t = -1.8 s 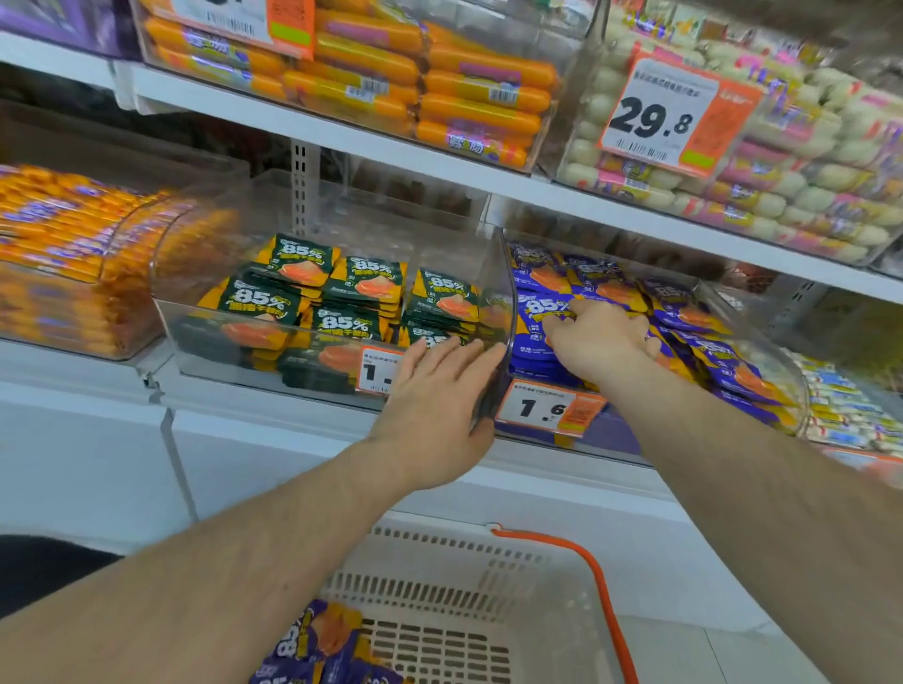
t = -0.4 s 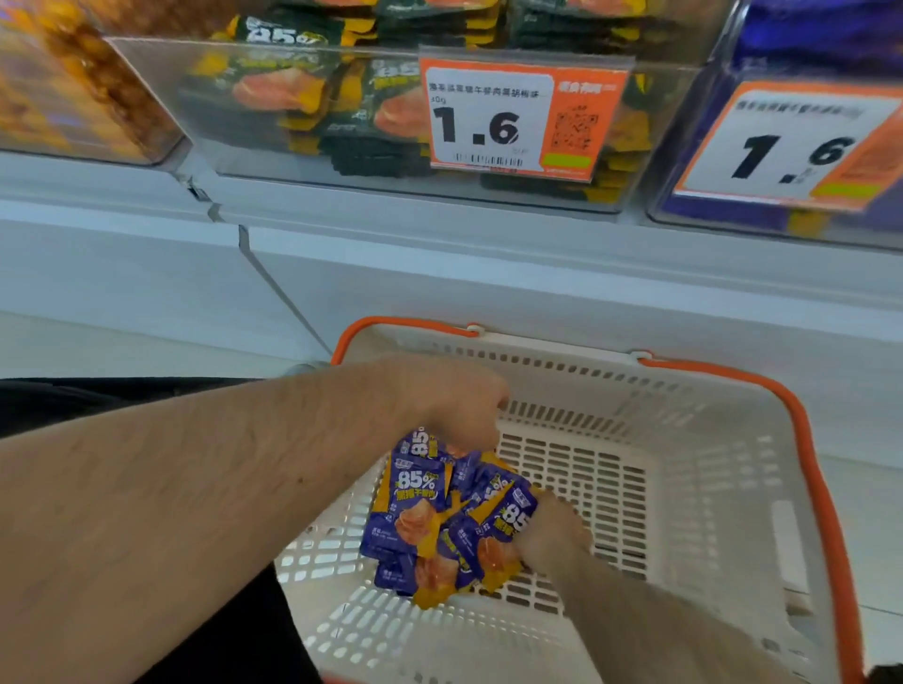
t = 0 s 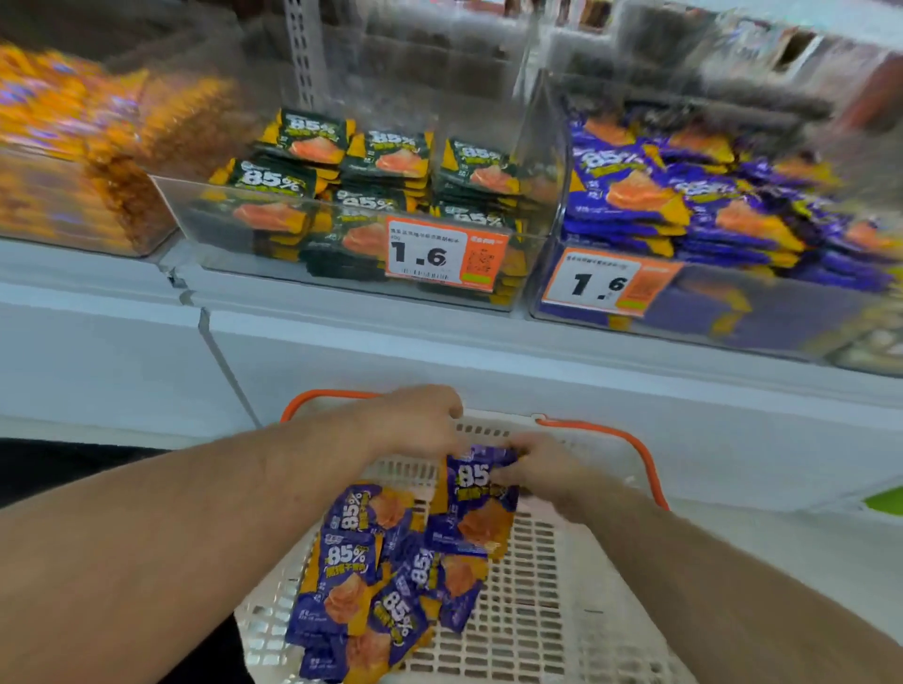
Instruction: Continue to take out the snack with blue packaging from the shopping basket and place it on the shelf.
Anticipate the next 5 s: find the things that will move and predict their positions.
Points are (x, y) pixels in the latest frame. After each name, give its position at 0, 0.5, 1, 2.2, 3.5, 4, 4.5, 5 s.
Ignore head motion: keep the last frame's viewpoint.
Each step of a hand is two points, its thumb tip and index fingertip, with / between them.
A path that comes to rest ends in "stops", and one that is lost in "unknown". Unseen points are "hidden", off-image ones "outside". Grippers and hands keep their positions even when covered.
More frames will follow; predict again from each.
blue snack packet: (473, 501) (585, 372) (734, 207) (738, 194) stops
blue snack packet: hidden hidden hidden (412, 626) (445, 599) (556, 458) (703, 301) (884, 148)
left hand: (467, 442)/(460, 414) (565, 340)/(584, 319) (640, 220)/(642, 193) (468, 430)/(481, 423) (418, 487)/(416, 489) (538, 445)/(515, 437) (669, 330)/(671, 303) (720, 176)/(688, 164)
right hand: (492, 479)/(490, 469) (599, 335)/(649, 296) (677, 251)/(746, 173) (520, 374)/(519, 387) (471, 560)/(450, 559) (555, 396)/(545, 380) (654, 313)/(696, 258) (789, 213)/(838, 137)

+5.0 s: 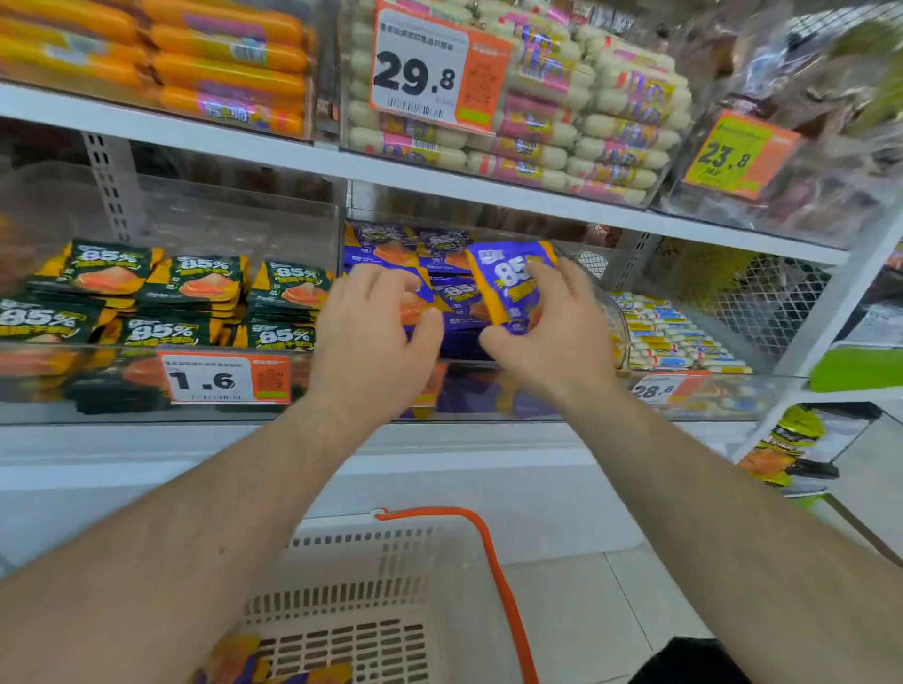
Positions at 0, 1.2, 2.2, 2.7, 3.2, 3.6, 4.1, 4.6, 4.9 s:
blue snack packet: (515, 285) (563, 309) stops
blue snack packet: outside outside outside outside outside (305, 680) (326, 486) (415, 335) (405, 246)
left hand: (432, 303)/(420, 291) (269, 549)/(284, 541) (242, 602)/(255, 607) (245, 620)/(252, 610) (235, 631)/(245, 619) (225, 615)/(231, 595) (283, 448)/(292, 432) (341, 275)/(339, 266) (370, 309)/(356, 270)
right hand: (487, 326)/(524, 266) (336, 466)/(340, 462) outside/(332, 681) outside/(331, 655) outside/(350, 667) (319, 653)/(316, 652) (358, 472)/(374, 423) (412, 388)/(439, 338) (382, 266)/(416, 245)

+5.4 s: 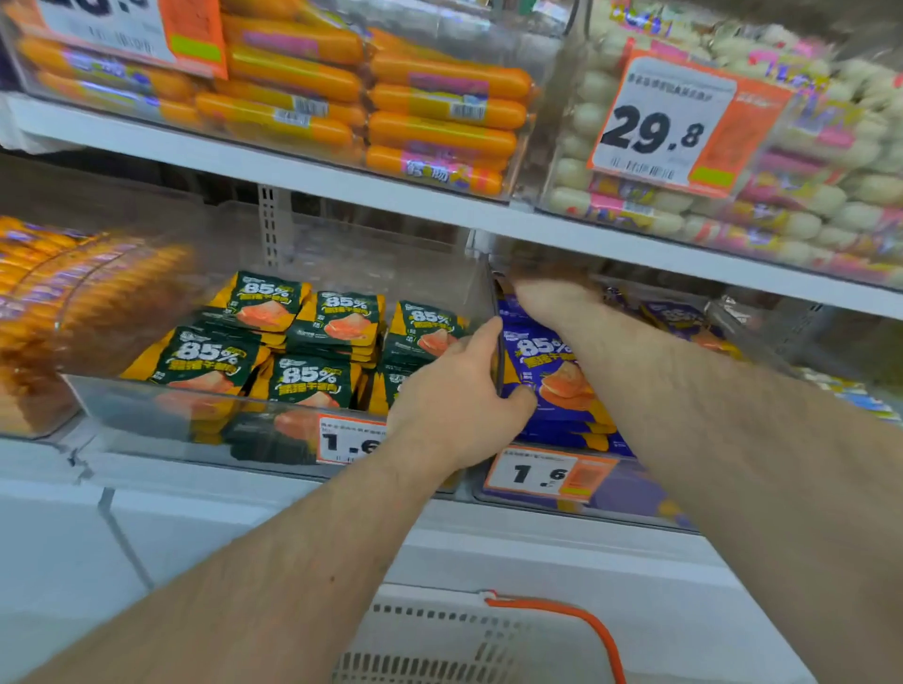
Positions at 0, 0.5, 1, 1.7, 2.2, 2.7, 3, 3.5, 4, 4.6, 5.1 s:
blue snack packet: (567, 312) (549, 305) (535, 300) stops
blue snack packet: outside outside outside outside outside (487, 662) (605, 598) (690, 367) hidden hidden (618, 340)
left hand: (530, 379)/(497, 303) (524, 365)/(498, 312) (354, 644)/(370, 615) outside (319, 675)/(323, 658) (428, 610)/(442, 616) (526, 531)/(550, 531) (562, 339)/(535, 292) (547, 355)/(525, 297) (552, 355)/(533, 298) (394, 621)/(403, 616)
right hand: (496, 272)/(524, 286) (524, 279)/(529, 297) (401, 560)/(409, 589) unknown

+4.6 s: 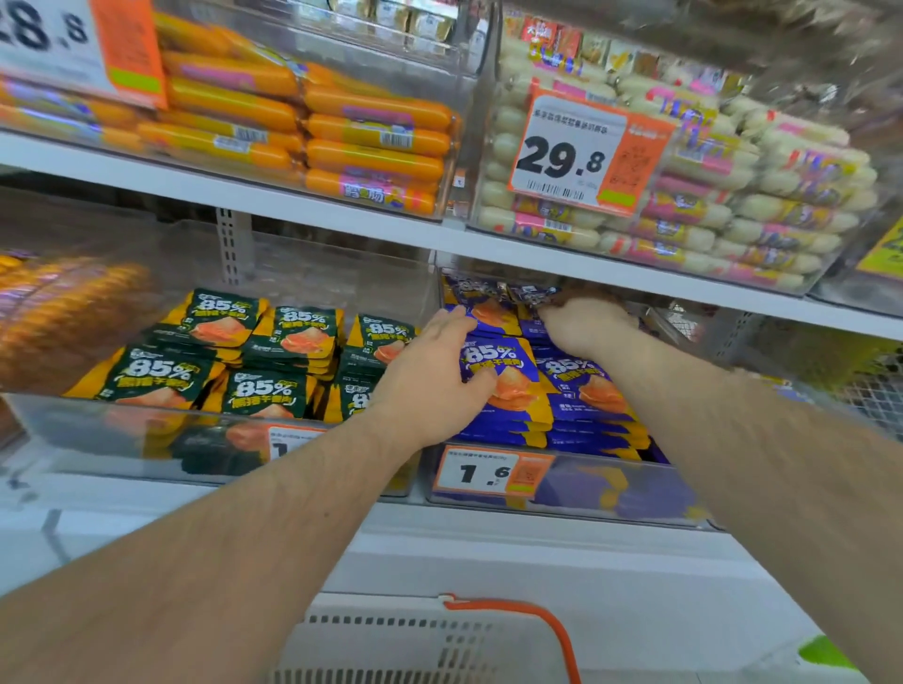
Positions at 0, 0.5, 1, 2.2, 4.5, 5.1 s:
left hand: (493, 361)/(476, 308) (346, 624)/(356, 620) outside (357, 619)/(372, 580) (528, 359)/(495, 325) (529, 357)/(499, 320)
right hand: (538, 303)/(558, 321) (392, 511)/(410, 517) outside (408, 674)/(391, 657) (573, 325)/(569, 311) (538, 321)/(532, 304)

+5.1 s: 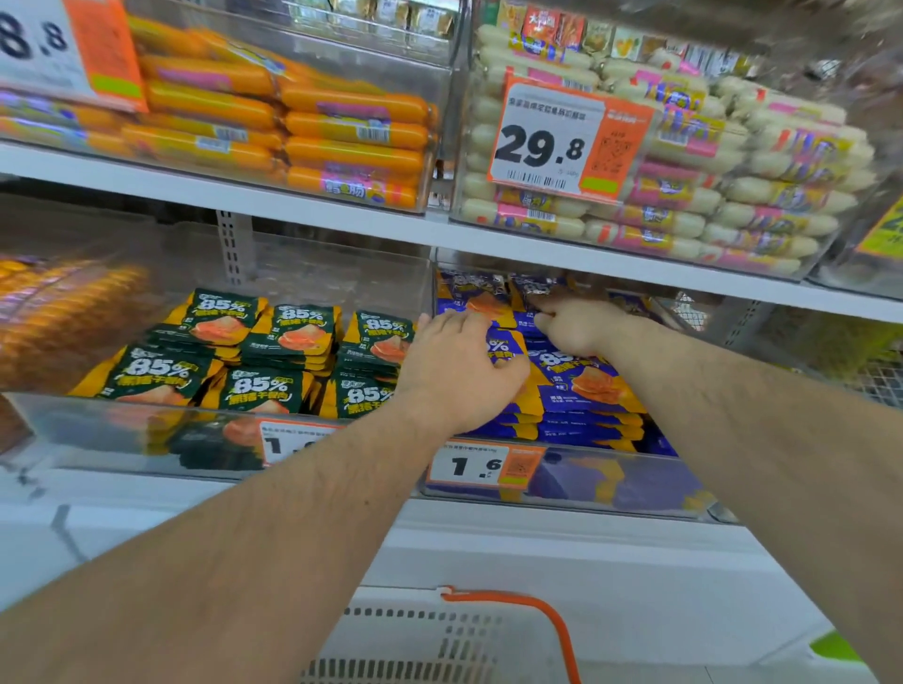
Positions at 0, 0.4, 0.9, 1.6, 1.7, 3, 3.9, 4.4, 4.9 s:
blue snack packet: outside outside outside outside outside (510, 352) hidden hidden hidden
left hand: (519, 349)/(490, 313) (388, 498)/(397, 492) outside (246, 677)/(263, 671) (259, 659)/(267, 644) (452, 392)/(437, 357) (418, 397)/(408, 368) outside outside
right hand: (533, 313)/(528, 296) (445, 417)/(444, 435) outside outside outside (487, 357)/(527, 329) (471, 356)/(475, 330) outside outside

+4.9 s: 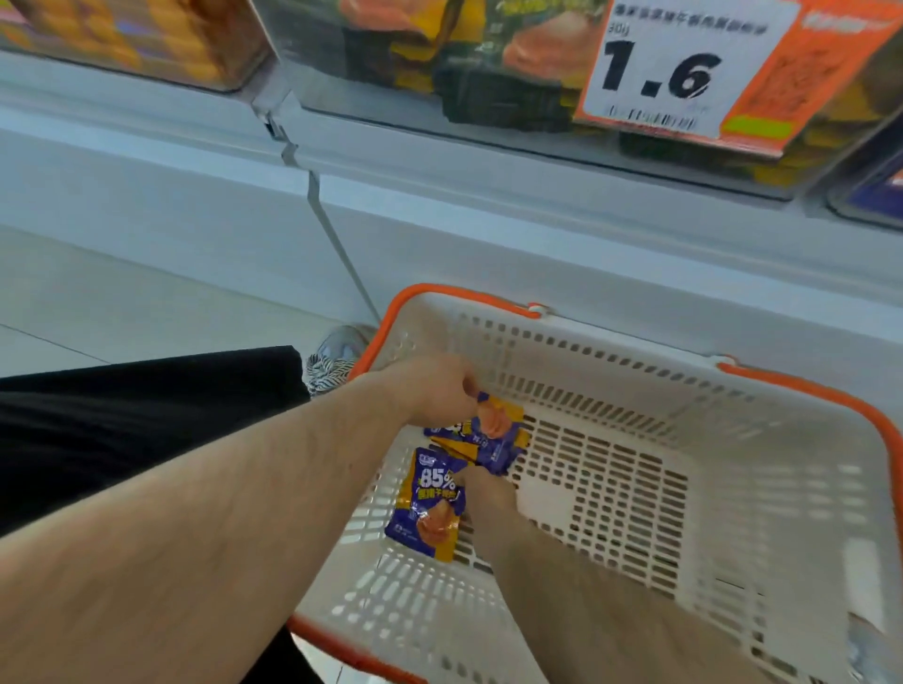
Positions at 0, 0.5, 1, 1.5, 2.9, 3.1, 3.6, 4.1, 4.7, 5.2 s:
blue snack packet: (430, 503) (650, 501) hidden hidden hidden hidden hidden hidden hidden hidden
blue snack packet: (476, 422) (476, 422) (476, 422) (476, 422) (476, 422) (476, 422) (476, 422) (483, 420) (761, 373) outside
left hand: (471, 402)/(474, 396) (569, 362)/(538, 327) outside outside outside (671, 286)/(667, 285) (483, 378)/(493, 383) (475, 378)/(467, 374) (738, 358)/(745, 369) unknown
right hand: (452, 485)/(462, 486) (610, 407)/(631, 418) outside unknown

